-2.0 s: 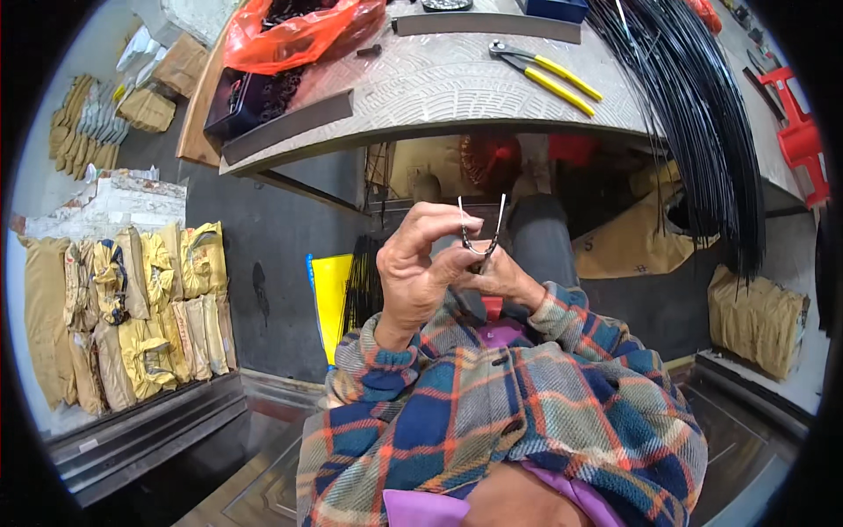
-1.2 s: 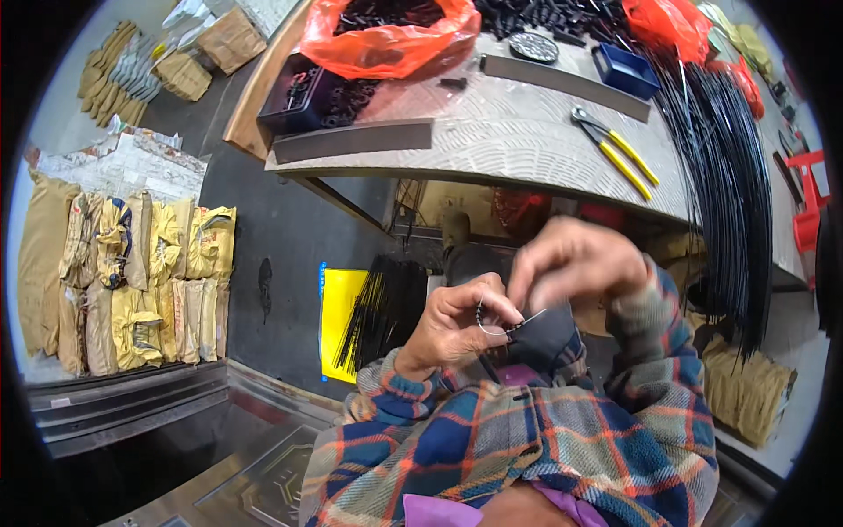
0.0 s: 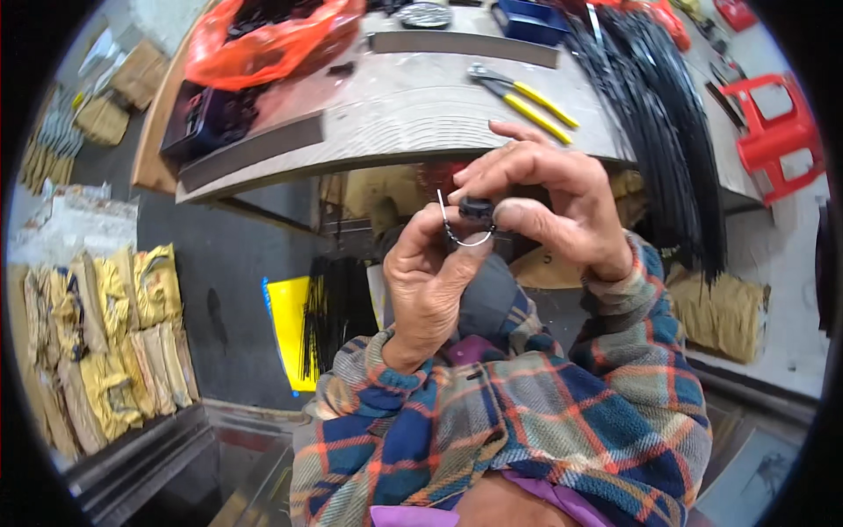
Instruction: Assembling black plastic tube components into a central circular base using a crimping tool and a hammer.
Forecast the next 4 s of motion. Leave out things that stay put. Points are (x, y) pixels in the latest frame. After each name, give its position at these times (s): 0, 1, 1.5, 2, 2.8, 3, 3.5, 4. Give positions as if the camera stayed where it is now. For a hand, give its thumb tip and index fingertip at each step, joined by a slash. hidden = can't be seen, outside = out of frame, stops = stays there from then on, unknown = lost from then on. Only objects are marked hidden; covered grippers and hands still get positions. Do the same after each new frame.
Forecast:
black umbrella rib bundle: (461, 242) (582, 228) (576, 226) (551, 255) (518, 290) (494, 302) (466, 347) (439, 324)
black plastic circular hub: (476, 208) (600, 203) (595, 201) (567, 203) (515, 241) (485, 253) (462, 323) (433, 302)
thin silver binding wire: (462, 244) (584, 229) (580, 229) (560, 214) (515, 257) (483, 270) (463, 338) (423, 311)
left hand: (484, 245)/(471, 217) (593, 236)/(590, 216) (588, 235)/(587, 214) (559, 232)/(556, 200) (515, 264)/(504, 222) (480, 276)/(469, 239) (460, 338)/(463, 304) (434, 323)/(429, 292)
right hand: (493, 220)/(484, 201) (614, 204)/(604, 197) (607, 204)/(605, 193) (570, 220)/(580, 196) (525, 272)/(525, 253) (491, 288)/(500, 263) (481, 347)/(479, 316) (446, 318)/(461, 279)

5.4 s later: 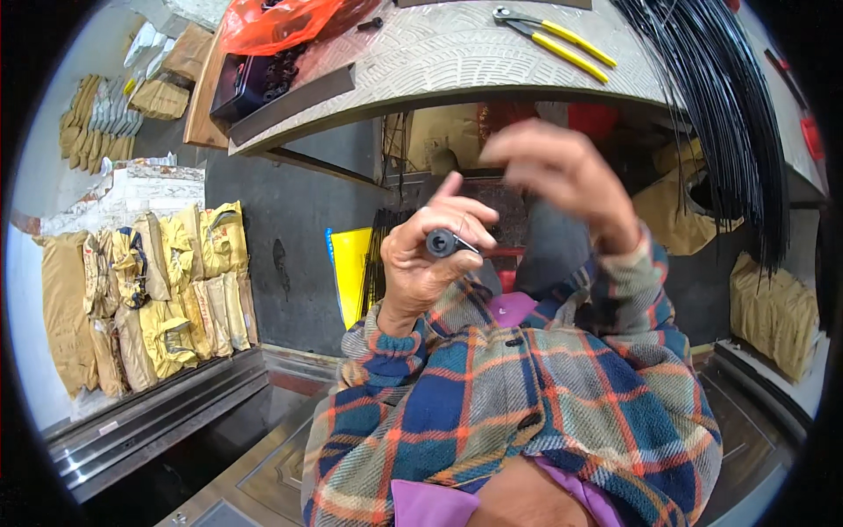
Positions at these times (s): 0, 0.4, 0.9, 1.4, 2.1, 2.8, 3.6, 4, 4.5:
black umbrella rib bundle: (464, 281) (447, 253) (428, 241) (431, 248) (469, 284) (476, 296) (458, 246) (448, 235) (433, 202)
black plastic circular hub: (441, 242) (433, 218) (410, 208) (415, 217) (457, 259) (473, 281) (446, 223) (438, 211) (427, 190)
yellow-handled crimping pincers: (552, 37) (548, 25) (502, 166) (505, 203) (546, 226) (561, 296) (523, 229) outside outside
thin silver binding wire: (464, 244) (454, 226) (431, 213) (437, 216) (481, 260) (497, 283) (473, 224) hidden hidden
left hand: (487, 264)/(473, 233) (415, 235)/(469, 209) (390, 227)/(438, 206) (410, 234)/(447, 205) (506, 297)/(493, 221) (486, 337)/(516, 255) (437, 237)/(466, 188) (423, 219)/(464, 188) (413, 192)/(457, 173)
right hand: (522, 168)/(513, 153) (552, 39)/(570, 36) (533, 127)/(479, 113) (558, 188)/(527, 160) (584, 215)/(562, 186) (597, 321)/(568, 277) (535, 244)/(530, 227) (492, 26)/(494, 31) outside

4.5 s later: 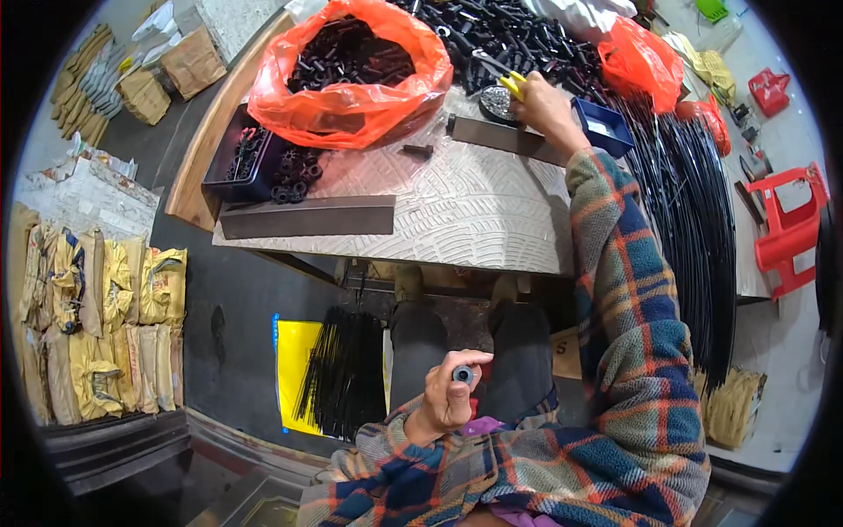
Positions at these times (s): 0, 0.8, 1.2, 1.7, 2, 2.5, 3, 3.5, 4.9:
black umbrella rib bundle: (468, 389) (502, 436) (509, 453) (516, 472) (508, 469) (457, 455) (465, 453) (472, 449) (258, 449)
black plastic circular hub: (462, 375) (491, 416) (499, 435) (509, 458) (498, 455) (444, 437) (450, 435) (460, 432) (203, 486)
yellow-handled crimping pincers: (511, 83) (584, 413) (577, 512) (607, 485) (606, 464) (546, 498) (557, 510) (547, 472) (571, 248)
left hand: (461, 387)/(484, 354) (481, 441)/(505, 391) (508, 459)/(518, 423) (500, 483)/(518, 433) (495, 481)/(508, 433) (429, 464)/(469, 419) (437, 459)/(474, 409) (460, 461)/(481, 390) (223, 505)/(226, 439)
right hand: (513, 103)/(521, 95) (512, 416)/(514, 400) (543, 433)/(554, 434) (525, 456)/(534, 459) (509, 460)/(521, 452) (551, 416)/(551, 411) (565, 404)/(554, 377) (561, 411)/(555, 400) (604, 227)/(602, 203)

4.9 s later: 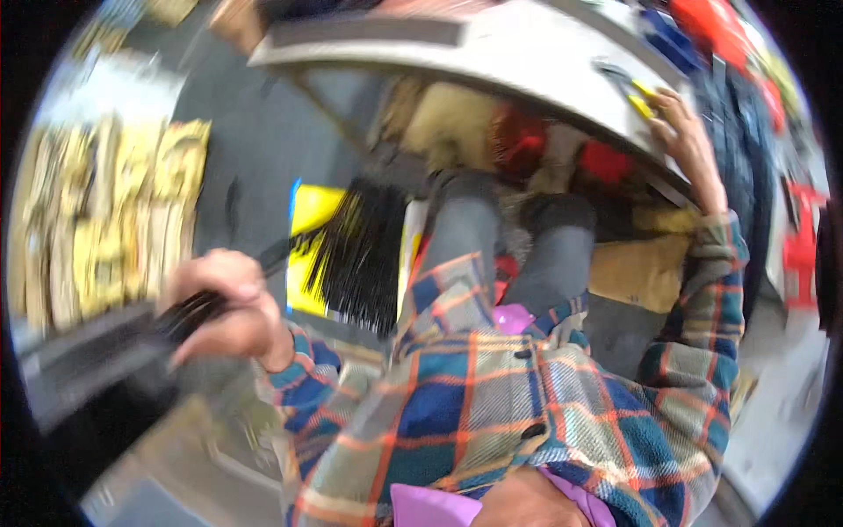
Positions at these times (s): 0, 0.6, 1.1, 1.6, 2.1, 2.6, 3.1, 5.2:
black umbrella rib bundle: (244, 277) (378, 199) hidden hidden hidden hidden hidden hidden
yellow-handled crimping pincers: (637, 96) (664, 108) stops
black umbrella rib bundle: hidden hidden (719, 142) (767, 146) hidden (754, 62) hidden (702, 95)
left hand: (185, 357)/(207, 265) (385, 196)/(363, 173) (400, 252)/(393, 239) (464, 240)/(463, 221) (466, 236)/(465, 222) (462, 242)/(460, 228) (750, 144)/(741, 120) (734, 86)/(734, 78)
right hand: (655, 121)/(656, 99) (693, 149)/(708, 157) (713, 142)/(717, 146) (763, 131)/(765, 135) unknown

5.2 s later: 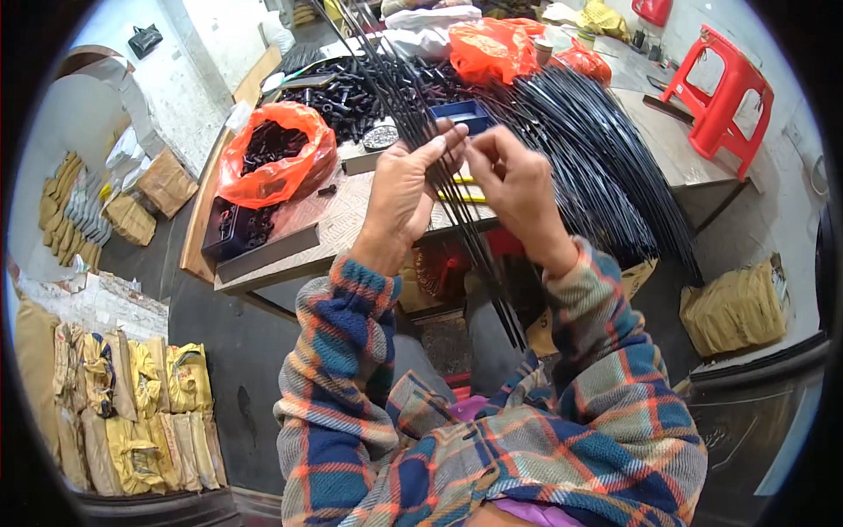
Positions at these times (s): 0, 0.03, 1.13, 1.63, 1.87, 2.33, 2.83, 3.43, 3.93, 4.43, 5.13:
yellow-handled crimping pincers: (461, 190) (461, 190) (461, 190) (461, 190) (461, 190) (461, 190) (461, 190) (458, 175) (449, 152) stops
black umbrella rib bundle: (435, 165) (439, 163) (432, 173) (401, 214) (425, 197) (392, 245) (397, 231) (401, 221) (402, 220) (401, 225) (398, 230)
left hand: (445, 134)/(454, 123) (445, 134)/(454, 122) (420, 129)/(435, 120) (381, 178)/(391, 170) (402, 235)/(412, 224) (365, 186)/(370, 147) (414, 255)/(408, 208) (404, 245)/(416, 211) (391, 235)/(411, 202) (389, 236)/(408, 202) (383, 235)/(404, 201)
right hand: (475, 143)/(484, 144) (471, 158)/(482, 157) (435, 202)/(422, 200) (424, 241)/(399, 251) (439, 230)/(419, 233) (409, 286)/(399, 288) (418, 285)/(413, 272) (464, 189)/(468, 171) (464, 116)/(463, 113) (468, 115)/(466, 113) (426, 143)/(408, 140)

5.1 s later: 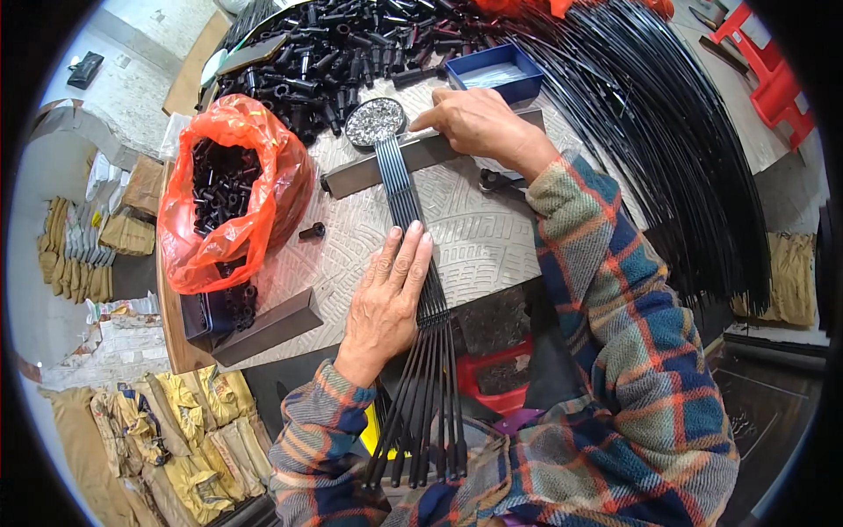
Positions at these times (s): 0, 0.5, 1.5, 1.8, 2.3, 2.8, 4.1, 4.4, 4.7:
black umbrella rib bundle: (427, 283) (425, 281) (426, 286) (428, 286) (430, 286) (433, 280) (437, 302) stops
left hand: (405, 290)/(428, 239) (401, 288)/(424, 238) (401, 286)/(425, 236) (401, 291)/(428, 239) (420, 297)/(430, 238) (437, 304)/(433, 236) (469, 332)/(437, 255) stops
right hand: (444, 125)/(415, 123) (446, 123)/(413, 122) (435, 116)/(409, 120) (431, 119)/(408, 125) (426, 118)/(420, 107) (495, 69)/(492, 67) (432, 126)/(421, 127) (436, 127)/(420, 128) (424, 125)/(417, 126)

